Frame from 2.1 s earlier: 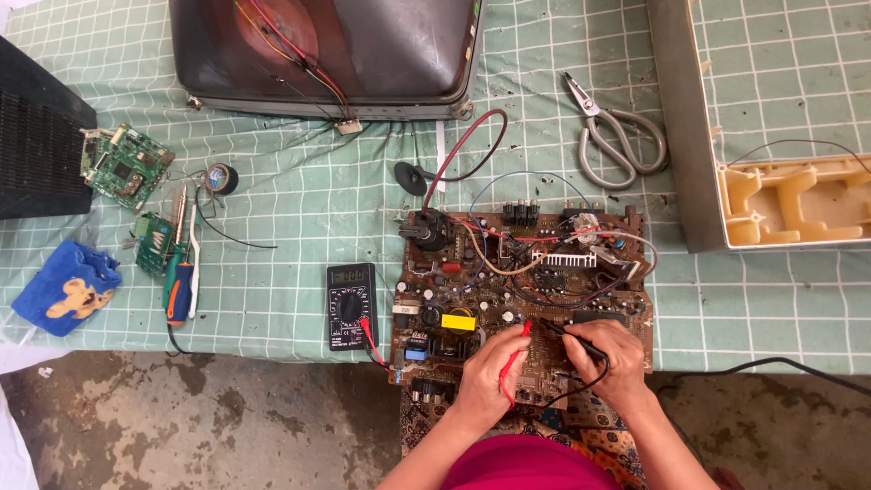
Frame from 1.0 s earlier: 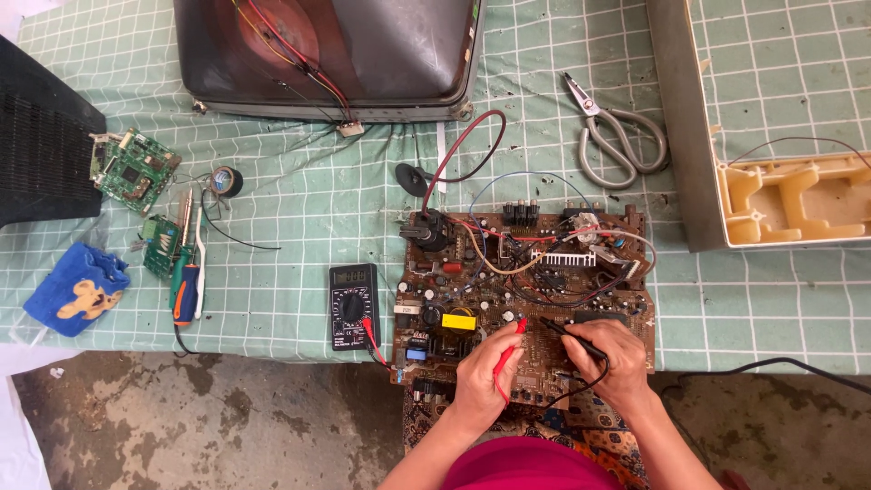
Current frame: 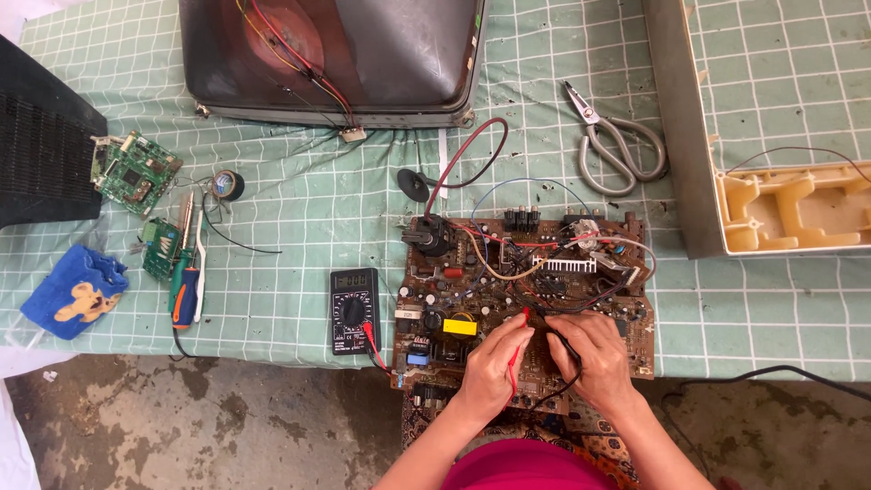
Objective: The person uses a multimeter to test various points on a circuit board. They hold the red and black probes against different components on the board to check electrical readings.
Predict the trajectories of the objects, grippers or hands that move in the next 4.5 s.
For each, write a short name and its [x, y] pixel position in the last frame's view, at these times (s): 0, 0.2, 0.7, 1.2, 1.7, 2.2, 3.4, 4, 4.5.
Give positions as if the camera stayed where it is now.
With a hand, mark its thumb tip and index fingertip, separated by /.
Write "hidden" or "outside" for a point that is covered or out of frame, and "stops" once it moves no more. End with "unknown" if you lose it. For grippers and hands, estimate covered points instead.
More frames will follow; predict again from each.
red multimeter probe: [519, 339] [518, 339] [520, 336] [521, 335] [521, 335] [521, 335] [520, 334] [489, 362] [480, 372]
black multimeter probe: [559, 335] [559, 334] [558, 334] [556, 333] [556, 333] [555, 333] [555, 334] [562, 347] [546, 360]
left hand: [526, 343]/[529, 327] [525, 344]/[530, 329] [521, 345]/[531, 327] [526, 342]/[533, 326] [524, 342]/[532, 326] [525, 342]/[533, 327] [526, 339]/[532, 327] [496, 370]/[492, 359] [487, 382]/[481, 367]
right hand: [551, 336]/[551, 319] [551, 335]/[552, 321] [553, 335]/[553, 325] [550, 334]/[550, 323] [550, 335]/[551, 325] [551, 333]/[551, 324] [549, 332]/[549, 324] [556, 346]/[557, 339] [543, 360]/[542, 354]

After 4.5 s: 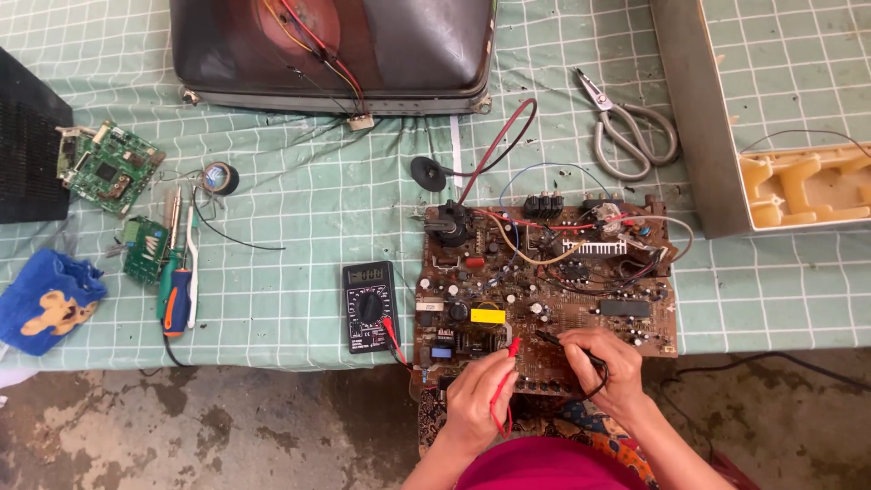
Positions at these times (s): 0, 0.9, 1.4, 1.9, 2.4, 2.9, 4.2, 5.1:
red multimeter probe: [509, 363] [515, 358] [518, 363] [508, 357] [519, 348] [517, 342] [546, 345] [545, 344]
black multimeter probe: [572, 348] [576, 331] [574, 335] [570, 329] [583, 325] [577, 325] [602, 331] [600, 330]
left hand: [515, 373]/[511, 358] [514, 368]/[519, 353] [520, 366]/[522, 356] [517, 361]/[514, 352] [526, 352]/[524, 337] [524, 346]/[520, 327] [551, 348]/[554, 333] [551, 349]/[552, 332]
right hand: [568, 348]/[567, 343] [580, 320]/[571, 323] [570, 331]/[567, 327] [571, 340]/[569, 330] [583, 329]/[583, 322] [571, 330]/[570, 324] [599, 327]/[597, 332] [600, 327]/[599, 327]

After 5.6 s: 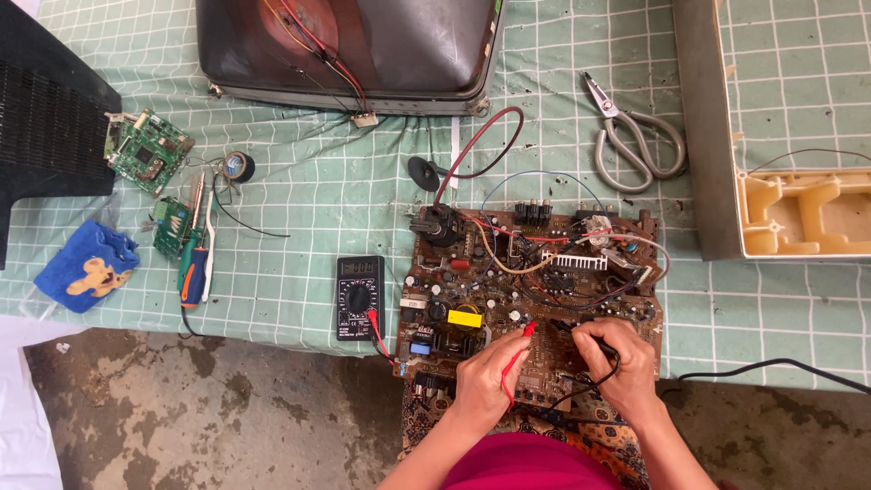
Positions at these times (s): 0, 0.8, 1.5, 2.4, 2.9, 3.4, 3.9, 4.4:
red multimeter probe: [519, 348] [519, 351] [519, 348] [520, 349] [506, 362] [497, 368] [493, 374] [498, 380]
black multimeter probe: [584, 336] [584, 335] [578, 335] [578, 335] [582, 341] [568, 357] [571, 360] [574, 364]
left hand: [525, 354]/[527, 338] [525, 356]/[526, 338] [526, 355]/[529, 338] [526, 356]/[528, 338] [517, 368]/[515, 352] [510, 376]/[506, 359] [505, 378]/[502, 365] [512, 386]/[511, 371]
right hand: [578, 337]/[578, 333] [581, 336]/[578, 328] [575, 336]/[573, 327] [574, 334]/[574, 326] [577, 340]/[576, 331] [561, 356]/[561, 351] [565, 356]/[565, 353] [569, 357]/[569, 355]

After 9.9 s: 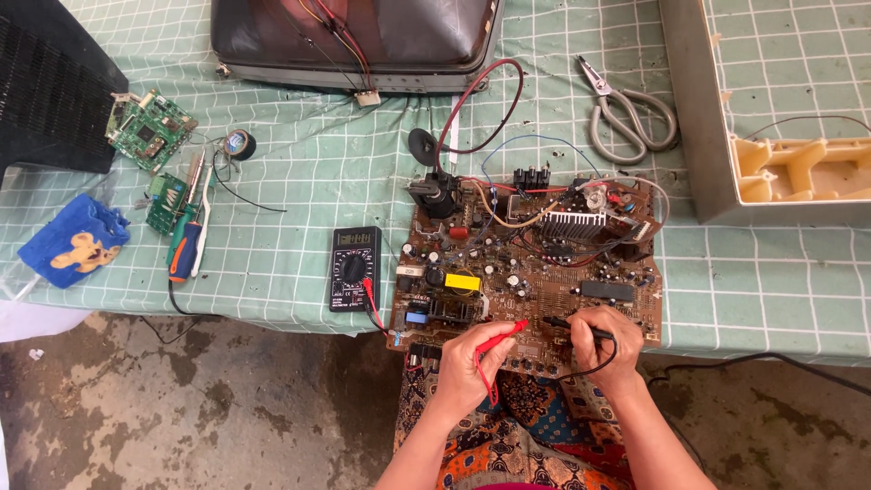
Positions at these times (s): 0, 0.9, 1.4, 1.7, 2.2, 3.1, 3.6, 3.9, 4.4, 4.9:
red multimeter probe: [501, 338] [497, 343] [498, 344] [500, 344] [433, 364] [451, 352] [452, 350] [452, 344] [454, 342] [459, 354]
black multimeter probe: [577, 328] [577, 330] [579, 333] [577, 331] [543, 349] [532, 340] [532, 338] [532, 335] [534, 337] [550, 348]
left hand: [513, 345]/[513, 327] [510, 348]/[514, 334] [512, 348]/[514, 334] [512, 348]/[515, 335] [444, 370]/[444, 353] [466, 356]/[464, 339] [465, 355]/[464, 338] [465, 351]/[464, 335] [463, 349]/[464, 335] [469, 359]/[468, 343]
right hand: [577, 317]/[576, 321] [579, 317]/[576, 325] [576, 319]/[574, 327] [577, 317]/[573, 324] [538, 342]/[537, 340] [528, 330]/[527, 331] [528, 329]/[528, 332] [529, 327]/[528, 330] [531, 329]/[529, 331] [548, 342]/[543, 340]

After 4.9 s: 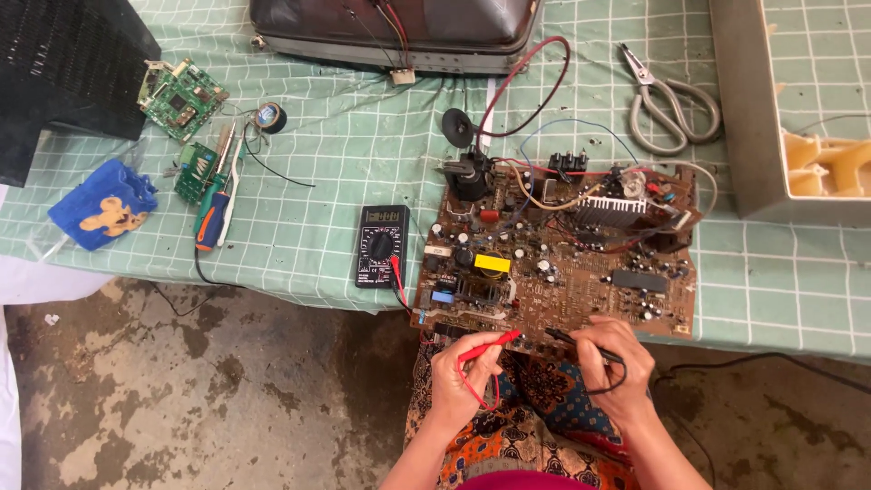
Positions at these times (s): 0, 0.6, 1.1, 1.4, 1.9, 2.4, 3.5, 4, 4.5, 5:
red multimeter probe: [490, 346] [551, 377] [558, 373] [557, 372] [558, 371] [560, 373] [562, 371] [570, 380] [562, 380] [574, 381]
black multimeter probe: [582, 346] [637, 387] [634, 383] [635, 382] [634, 381] [636, 385] [633, 381] [634, 382] [639, 389] [645, 390]
left hand: [500, 351]/[500, 335] [563, 385]/[563, 367] [571, 379]/[569, 359] [569, 381]/[569, 361] [570, 381]/[568, 360] [574, 383]/[573, 362] [573, 377]/[575, 360] [581, 386]/[583, 367] [574, 386]/[578, 369] [584, 389]/[588, 370]
right hand: [580, 340]/[575, 337] [636, 380]/[634, 379] [627, 381]/[626, 375] [630, 379]/[629, 373] [628, 379]/[628, 373] [626, 384]/[625, 378] [626, 381]/[626, 370] [626, 384]/[626, 372] [629, 392]/[630, 379] [634, 391]/[636, 380]

